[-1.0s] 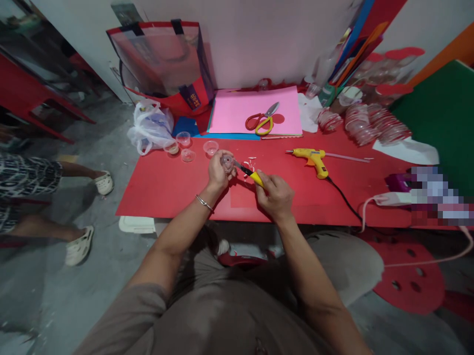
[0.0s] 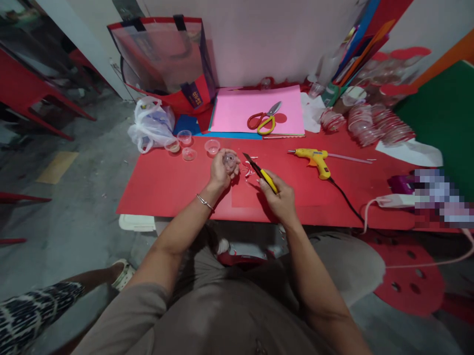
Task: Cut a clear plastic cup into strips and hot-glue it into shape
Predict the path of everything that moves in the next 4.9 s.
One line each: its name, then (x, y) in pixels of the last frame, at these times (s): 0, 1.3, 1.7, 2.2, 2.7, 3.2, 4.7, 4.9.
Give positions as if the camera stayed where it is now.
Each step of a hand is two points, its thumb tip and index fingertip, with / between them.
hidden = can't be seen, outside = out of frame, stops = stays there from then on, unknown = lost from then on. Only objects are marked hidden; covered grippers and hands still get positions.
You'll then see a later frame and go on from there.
yellow and black utility knife: (263, 175) (245, 180) stops
right hand: (261, 182)/(260, 171) (248, 186)/(244, 190) stops

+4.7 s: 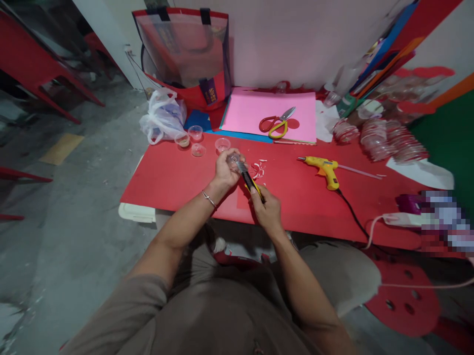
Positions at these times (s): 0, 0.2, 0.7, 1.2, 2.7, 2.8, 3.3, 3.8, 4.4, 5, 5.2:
small clear plastic cup: (235, 162) (235, 162) (235, 162) (234, 161) (236, 161) (238, 161) (238, 161) stops
left hand: (233, 146)/(236, 154) (233, 146)/(236, 153) (233, 147)/(235, 153) (232, 147)/(236, 153) (234, 147)/(238, 153) (235, 147)/(239, 153) (237, 145)/(239, 153) (239, 144)/(238, 148) (239, 144)/(244, 151) stops
right hand: (253, 190)/(248, 191) (255, 189)/(250, 190) (253, 190)/(248, 190) (255, 189)/(250, 189) (255, 188)/(250, 188) (256, 188)/(250, 189) (257, 186)/(251, 189) (260, 183)/(254, 193) (262, 184)/(258, 194) (262, 186)/(256, 191) (260, 188)/(258, 186)

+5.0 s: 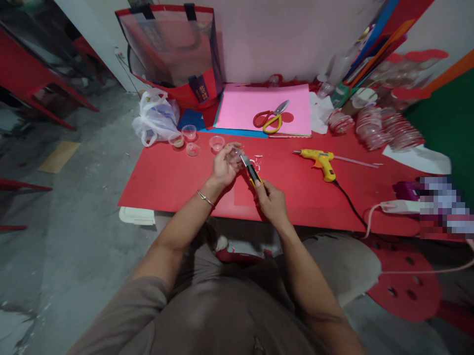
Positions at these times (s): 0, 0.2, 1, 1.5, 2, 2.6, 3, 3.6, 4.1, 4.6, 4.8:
yellow and black utility knife: (253, 176) (254, 176) (252, 178) (252, 182) (253, 186) (252, 180) (251, 187) (251, 184) (251, 188) (250, 184) (251, 184)
right hand: (257, 182)/(253, 187) (256, 184)/(254, 182) (255, 186)/(251, 191) (254, 184)/(251, 194) stops

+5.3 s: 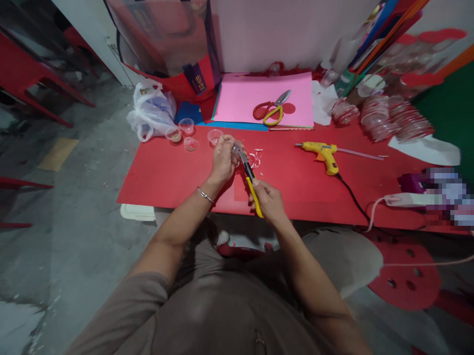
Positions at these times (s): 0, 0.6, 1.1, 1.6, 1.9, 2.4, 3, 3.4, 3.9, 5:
small clear plastic cup: (236, 153) (237, 153) (237, 152) (237, 153) (237, 153) (232, 153) (246, 153) (242, 148) (245, 147) (252, 145)
yellow and black utility knife: (251, 181) (252, 182) (253, 185) (252, 181) (252, 181) (282, 170) (296, 166) (294, 160) (298, 160) (263, 155)
left hand: (232, 137)/(232, 138) (233, 136)/(232, 136) (233, 136)/(232, 139) (232, 135)/(232, 139) (231, 134)/(232, 137) (225, 135)/(228, 141) (249, 145)/(242, 142) (243, 138)/(242, 140) (242, 131)/(246, 134) (245, 132)/(252, 136)
right hand: (253, 179)/(249, 190) (253, 179)/(250, 191) (253, 178)/(248, 190) (253, 178)/(251, 190) (252, 179)/(251, 192) (286, 165)/(277, 172) (293, 171)/(298, 163) (292, 169)/(298, 155) (295, 169)/(296, 160) (268, 169)/(268, 152)

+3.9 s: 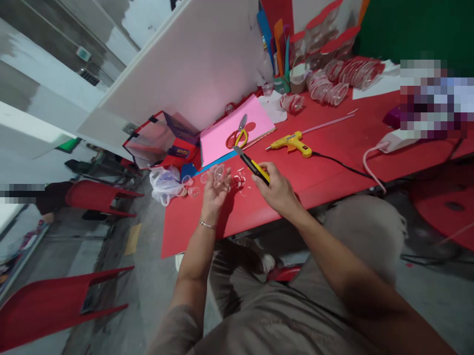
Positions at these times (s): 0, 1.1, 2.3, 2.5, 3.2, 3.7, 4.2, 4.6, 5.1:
yellow and black utility knife: (254, 168) (231, 177) (238, 178) (238, 178) (242, 177) (241, 178) (240, 177) (244, 176) (246, 173)
right hand: (254, 176)/(256, 167) (241, 185)/(234, 173) (245, 186)/(241, 174) (245, 186)/(242, 174) (247, 183)/(246, 172) (245, 184)/(245, 174) (246, 183)/(245, 173) (253, 179)/(251, 169) (249, 178)/(248, 168)

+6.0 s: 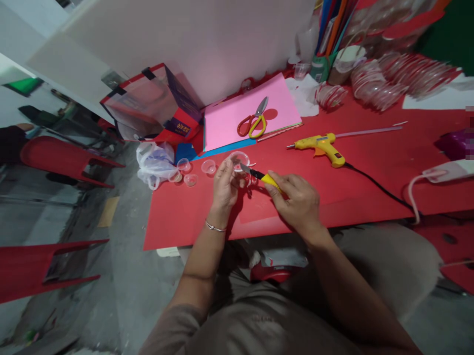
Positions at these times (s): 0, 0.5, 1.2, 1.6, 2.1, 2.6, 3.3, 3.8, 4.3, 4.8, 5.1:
small clear plastic cup: (238, 164) (236, 166) (233, 164) (237, 164) (259, 172) (261, 176) (259, 174) (260, 175) (259, 175) (255, 172) (255, 172)
yellow and black utility knife: (264, 177) (264, 178) (298, 158) (277, 174) (293, 181) stops
left hand: (231, 158)/(236, 154) (231, 158)/(235, 155) (225, 157)/(231, 156) (235, 161)/(233, 156) (264, 188)/(255, 163) (271, 192)/(260, 167) (266, 185)/(256, 166) (268, 187)/(257, 167) (264, 184)/(256, 166) (247, 171)/(251, 164) (246, 167)/(254, 164)
right hand: (269, 186)/(269, 173) (270, 185)/(268, 172) (299, 168)/(304, 155) (280, 179)/(283, 170) (273, 177)/(277, 167) (275, 177)/(276, 163) (275, 179)/(276, 158) (274, 179)/(274, 157) (277, 177)/(277, 157) (274, 180)/(272, 159) (275, 181)/(267, 165)

